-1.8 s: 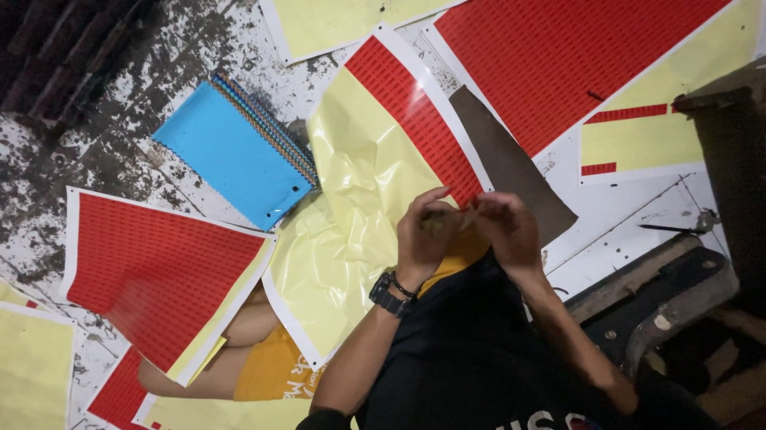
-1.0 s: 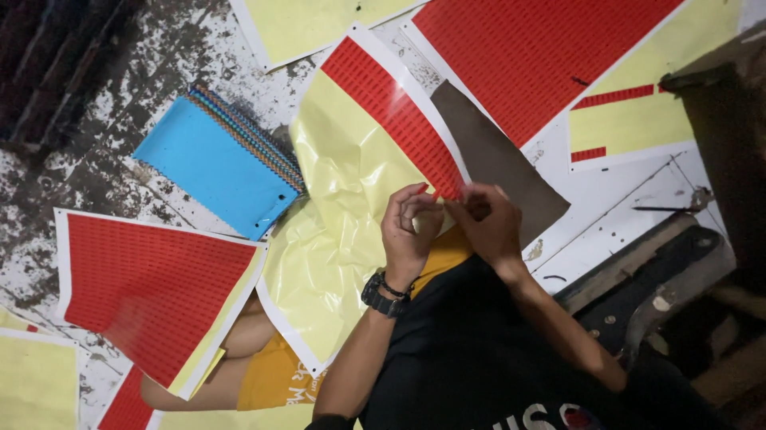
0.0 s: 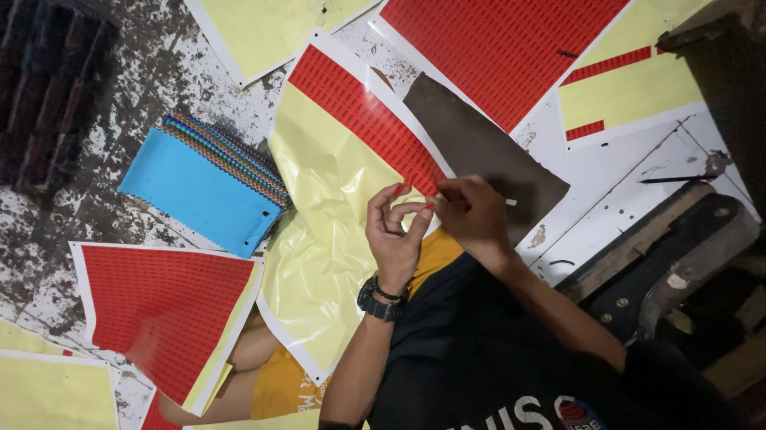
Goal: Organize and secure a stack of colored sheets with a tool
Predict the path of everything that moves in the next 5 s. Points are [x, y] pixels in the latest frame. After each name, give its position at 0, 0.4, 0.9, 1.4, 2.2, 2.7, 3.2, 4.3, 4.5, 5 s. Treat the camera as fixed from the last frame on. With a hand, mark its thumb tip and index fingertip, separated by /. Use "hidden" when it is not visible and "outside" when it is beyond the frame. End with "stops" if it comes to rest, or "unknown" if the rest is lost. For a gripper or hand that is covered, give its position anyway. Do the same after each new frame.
crinkled yellow backing sheet with a band of red stickers: [345, 203] [344, 204] [345, 201] [349, 196] [348, 198] [347, 198] [344, 199] [260, 313] stops
small red sticker: [406, 188] [383, 172] [372, 168] [358, 171] [363, 176] [357, 171] [360, 173] hidden hidden hidden
small red sticker: [429, 207] [401, 186] [402, 187] [394, 191] [394, 195] [394, 194] [395, 194] hidden hidden hidden
small red sticker: hidden hidden hidden hidden [358, 189] [346, 191] [350, 189] [153, 293] [152, 293] hidden
small red sticker: hidden hidden hidden hidden hidden hidden hidden [192, 305] [189, 302] [115, 198]
left hand: [426, 210]/[395, 185] [426, 210]/[392, 189] [415, 201]/[381, 186] [379, 206]/[357, 185] [367, 210]/[355, 185] [353, 214]/[345, 187] [357, 212]/[349, 185] [169, 323]/[194, 299] [166, 320]/[192, 296] [140, 260]/[132, 235]
right hand: [435, 200]/[440, 186] [436, 205]/[437, 199] [428, 193]/[435, 178] [415, 241]/[421, 229] [433, 184]/[439, 180] [425, 199]/[437, 181] [428, 183]/[433, 178] [217, 284]/[214, 285] [217, 279]/[213, 281] [127, 190]/[134, 189]

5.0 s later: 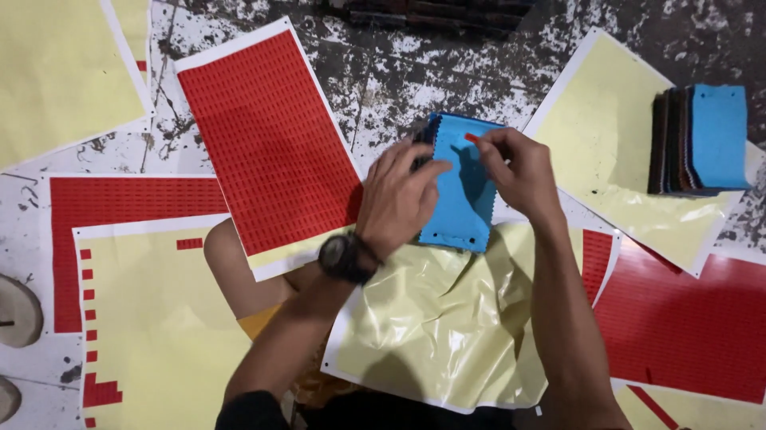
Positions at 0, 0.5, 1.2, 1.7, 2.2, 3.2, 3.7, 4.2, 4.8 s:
small red sticker: hidden hidden hidden hidden hidden [431, 128] [454, 135] [453, 129] hidden
small red sticker: [473, 139] [452, 127] [451, 127] hidden hidden hidden hidden hidden hidden
left hand: [431, 181]/[449, 164] [439, 151]/[441, 135] [430, 152]/[435, 118] [435, 144]/[449, 117] [423, 143]/[433, 132] [410, 130]/[423, 100] [438, 131]/[454, 106] [429, 134]/[443, 130] [416, 139]/[438, 117]
right hand: [483, 145]/[480, 147] [461, 133]/[461, 134] [470, 128]/[468, 125] [463, 145]/[460, 143] [463, 135]/[461, 135] [456, 164]/[461, 157] [463, 144]/[460, 140] [459, 135]/[458, 135] [467, 126]/[465, 129]

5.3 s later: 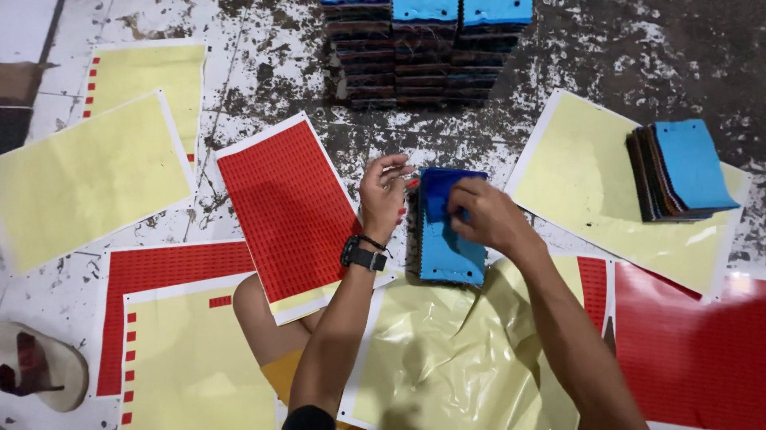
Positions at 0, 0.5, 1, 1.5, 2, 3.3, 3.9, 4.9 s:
small red sticker: [412, 183] [432, 193] [435, 180] hidden hidden hidden hidden hidden
small red sticker: hidden hidden hidden hidden [401, 204] hidden [406, 207] [431, 203]
small red sticker: hidden hidden hidden hidden [398, 214] hidden hidden [425, 214]
left hand: [396, 183]/[404, 158] [418, 187]/[429, 169] [405, 183]/[419, 178] [422, 190]/[434, 184] [410, 165]/[419, 155] [423, 185]/[433, 182] [400, 174]/[407, 159] [432, 160]/[441, 155]
right hand: [451, 219]/[453, 213] [442, 195]/[441, 191] [442, 185]/[444, 185] [447, 181]/[446, 166] [437, 219]/[438, 202] [450, 184]/[451, 165] [448, 181]/[446, 168] [443, 201]/[437, 202]

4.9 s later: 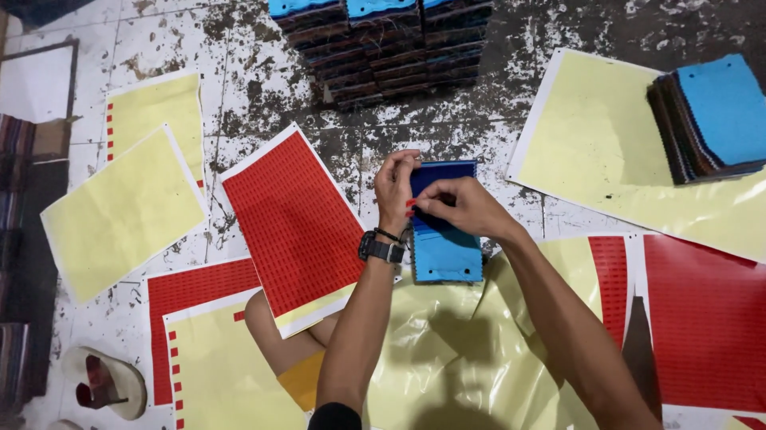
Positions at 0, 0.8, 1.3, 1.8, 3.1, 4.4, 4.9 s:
left hand: [409, 157]/[417, 151] [411, 189]/[419, 176] [389, 186]/[402, 174] [394, 158]/[413, 151] [404, 185]/[412, 179] [420, 184]/[421, 183] [428, 207]/[434, 188]
right hand: [420, 202]/[415, 202] [428, 181]/[428, 181] [430, 169]/[432, 171] [408, 214]/[404, 212] [428, 175]/[433, 174] [454, 243]/[445, 231] [453, 301]/[452, 275]

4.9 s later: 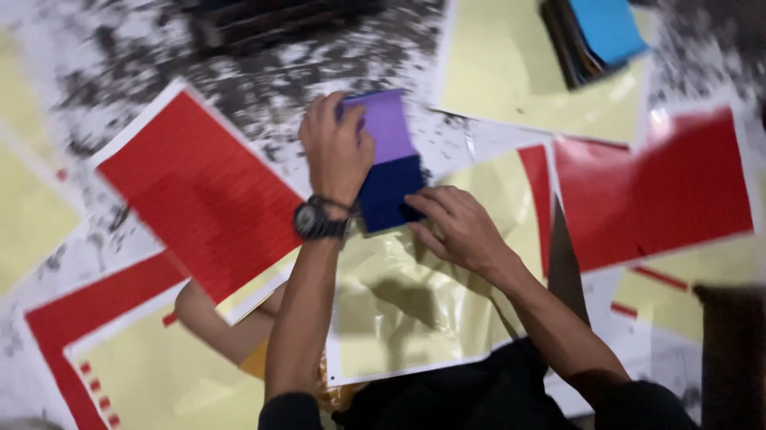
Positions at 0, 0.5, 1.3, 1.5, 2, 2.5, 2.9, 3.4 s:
crinkled yellow backing sheet with a band of red stickers: [440, 263] [455, 244] [473, 229] [481, 227] stops
left hand: [363, 134]/[365, 113] [551, 281]/[561, 241] [529, 269]/[533, 248] [551, 266]/[543, 253] [533, 257]/[531, 232] [534, 254]/[521, 222] [530, 260]/[524, 220] [537, 255]/[527, 219]
right hand: [410, 224]/[405, 198] [570, 261]/[570, 248] [540, 255]/[547, 253] [542, 268]/[548, 259] [533, 251]/[544, 251] [531, 247]/[544, 247] [543, 250]/[557, 247] [535, 261]/[538, 254]

